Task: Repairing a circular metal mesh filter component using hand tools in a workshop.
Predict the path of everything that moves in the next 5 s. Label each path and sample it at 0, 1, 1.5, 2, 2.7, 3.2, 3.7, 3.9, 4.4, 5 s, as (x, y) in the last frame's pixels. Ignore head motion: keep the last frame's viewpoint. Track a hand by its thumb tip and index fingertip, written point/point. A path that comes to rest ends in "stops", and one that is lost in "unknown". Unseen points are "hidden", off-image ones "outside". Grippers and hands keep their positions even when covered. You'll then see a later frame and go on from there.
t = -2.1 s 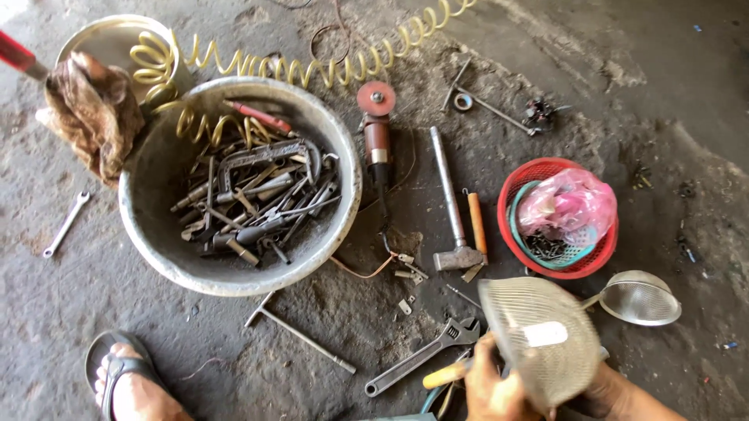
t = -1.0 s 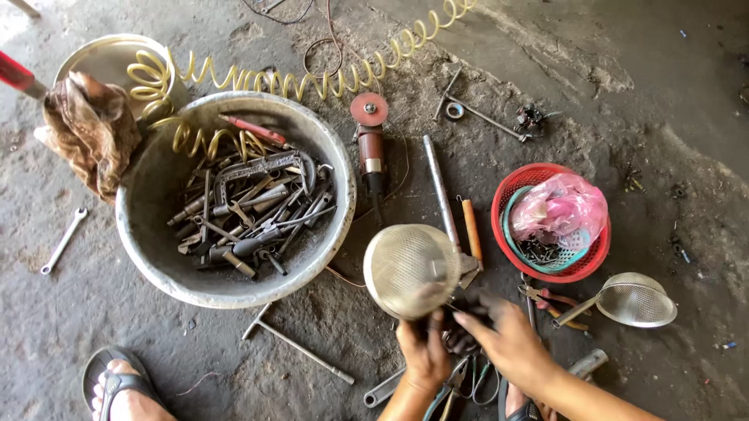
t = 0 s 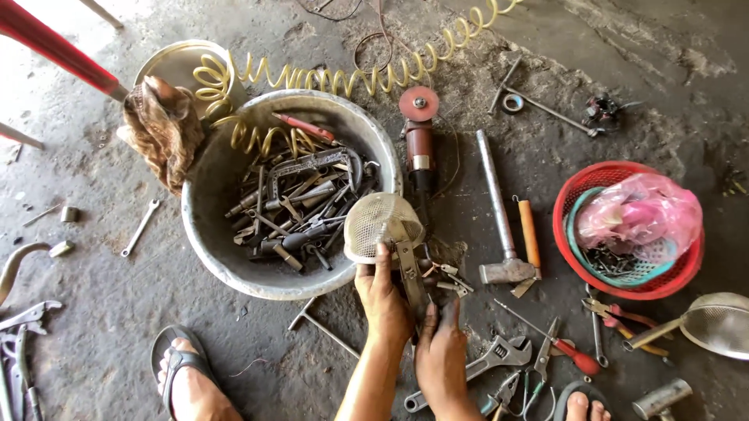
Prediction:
metal mesh strainer with wooden handle: (386, 236) (376, 236) (400, 238) (411, 235) (405, 239) (405, 238) (392, 223) (390, 223) (397, 220) (414, 244)
left hand: (379, 247)/(390, 236) (367, 254)/(380, 246) (394, 257)/(407, 250) (402, 247)/(412, 244) (404, 259)/(410, 257) (405, 256)/(409, 251) (382, 242)/(392, 234) (375, 241)/(387, 232) (386, 242)/(395, 228) (405, 262)/(412, 258)
right hand: (432, 302)/(446, 294) (419, 311)/(428, 311) (426, 315)/(425, 311) (430, 305)/(425, 303) (431, 304)/(424, 302) (431, 303)/(424, 307) (430, 301)/(436, 299) (427, 298)/(430, 300) (432, 298)/(431, 301) (436, 307)/(428, 305)

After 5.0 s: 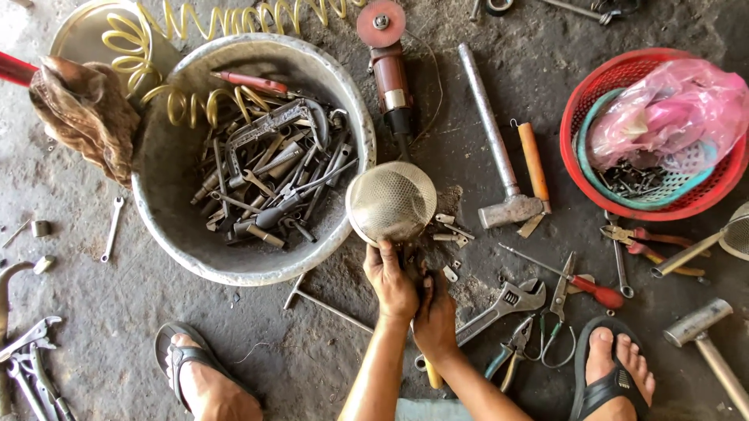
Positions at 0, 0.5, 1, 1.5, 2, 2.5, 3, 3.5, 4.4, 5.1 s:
right hand: (428, 277)/(421, 274) (431, 277)/(426, 277) (420, 256)/(425, 249) (419, 253)/(422, 250) (419, 251)/(431, 246) (418, 254)/(417, 249) (415, 249)/(413, 246) (418, 248)/(426, 251) (417, 250)/(428, 254) (416, 253)/(418, 256)

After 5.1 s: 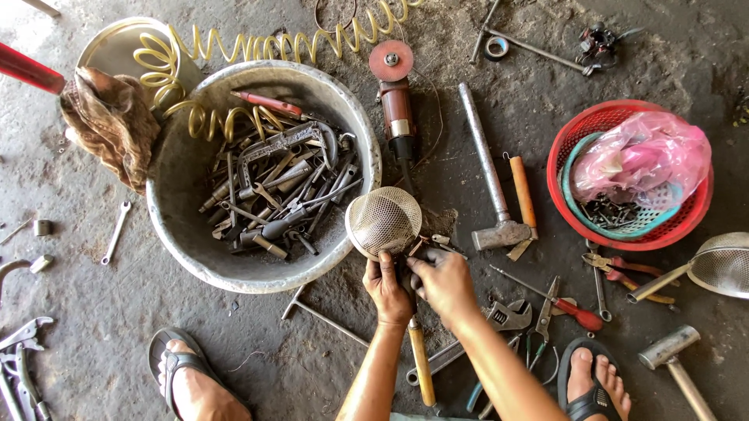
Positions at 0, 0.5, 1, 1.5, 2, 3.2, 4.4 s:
metal mesh strainer with wooden handle: (386, 229) (384, 231) (388, 233) (387, 233) (393, 239) (523, 292) (404, 246)
left hand: (383, 254)/(389, 242) (381, 255)/(388, 244) (386, 258)/(393, 248) (386, 258)/(394, 248) (412, 282)/(396, 256) (501, 351)/(493, 305) (419, 278)/(458, 284)
right hand: (414, 263)/(415, 266) (410, 265)/(410, 267) (415, 270)/(420, 271) (420, 280)/(425, 271) (429, 273)/(430, 266) (541, 354)/(538, 287) (550, 324)/(562, 294)

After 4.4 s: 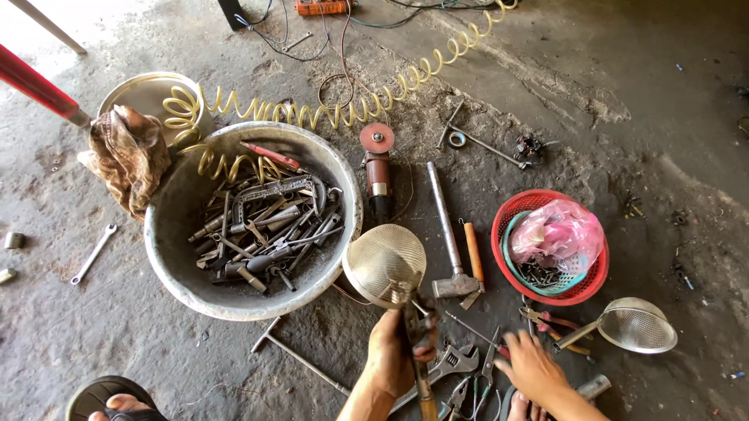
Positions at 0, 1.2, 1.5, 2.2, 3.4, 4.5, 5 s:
metal mesh strainer with wooden handle: (387, 272) (356, 254) (363, 256) (362, 256) (361, 260) (396, 282) (397, 277)
red-handled screwdriver: (491, 343) (475, 348) (472, 349) (470, 343) (473, 351) hidden hidden
left hand: (398, 299)/(427, 306) (382, 284)/(383, 280) (388, 286)/(387, 281) (389, 283)/(388, 279) (392, 290)/(392, 287) (441, 317)/(432, 300) (439, 313)/(431, 295)

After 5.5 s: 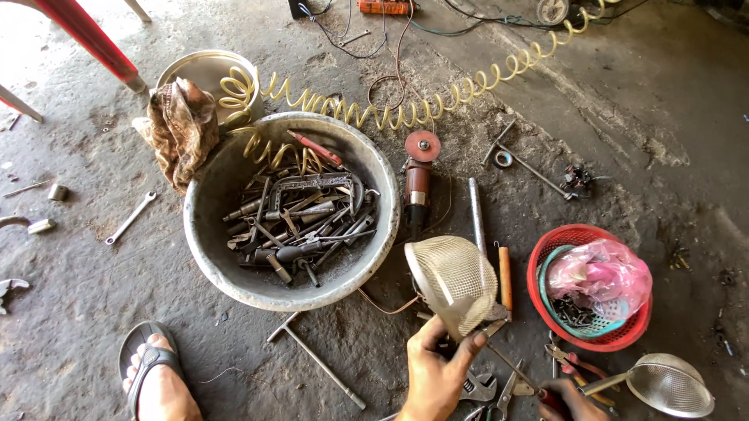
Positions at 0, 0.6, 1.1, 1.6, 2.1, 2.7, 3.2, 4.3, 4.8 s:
metal mesh strainer with wooden handle: (453, 290) (519, 331) (522, 345) (521, 341) (518, 315) (514, 311) (521, 317) (495, 323) (482, 312)
red-handled screwdriver: hidden (584, 331) (580, 326) (574, 319) (594, 374) (571, 356) (563, 403) (587, 400) (549, 336)
left hand: (479, 338)/(471, 307) (503, 361)/(469, 310) (506, 366)/(501, 344) (508, 367)/(465, 316) (519, 362)/(486, 309) (523, 371)/(520, 343) (530, 377)/(528, 356) (510, 384)/(522, 341) (503, 364)/(490, 316)

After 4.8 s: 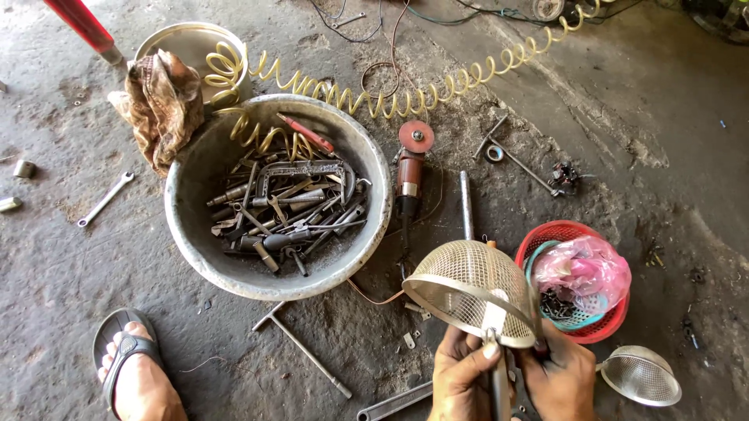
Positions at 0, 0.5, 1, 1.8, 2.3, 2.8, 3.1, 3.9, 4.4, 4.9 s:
metal mesh strainer with wooden handle: (474, 298) (460, 283) (465, 288) (459, 290) (460, 295) (470, 305) (471, 303) (469, 305) (479, 316) (476, 322)
red-handled screwdriver: (537, 322) (500, 311) (484, 326) (483, 330) (483, 329) (483, 325) (483, 319) (482, 316) (492, 327) (487, 329)
left hand: (497, 349)/(484, 302) (473, 317)/(461, 286) (467, 315)/(461, 294) (465, 309)/(461, 290) (465, 312)/(458, 296) (471, 321)/(466, 311) (473, 318)/(465, 304) (472, 320)/(462, 312) (500, 338)/(483, 319) (493, 340)/(477, 321)
right hand: (520, 344)/(529, 315) (490, 332)/(483, 313) (468, 319)/(468, 315) (474, 308)/(468, 312) (475, 310)/(470, 314) (480, 313)/(475, 321) (474, 315)/(471, 316) (476, 310)/(471, 313) (491, 310)/(489, 328) (482, 317)/(479, 331)

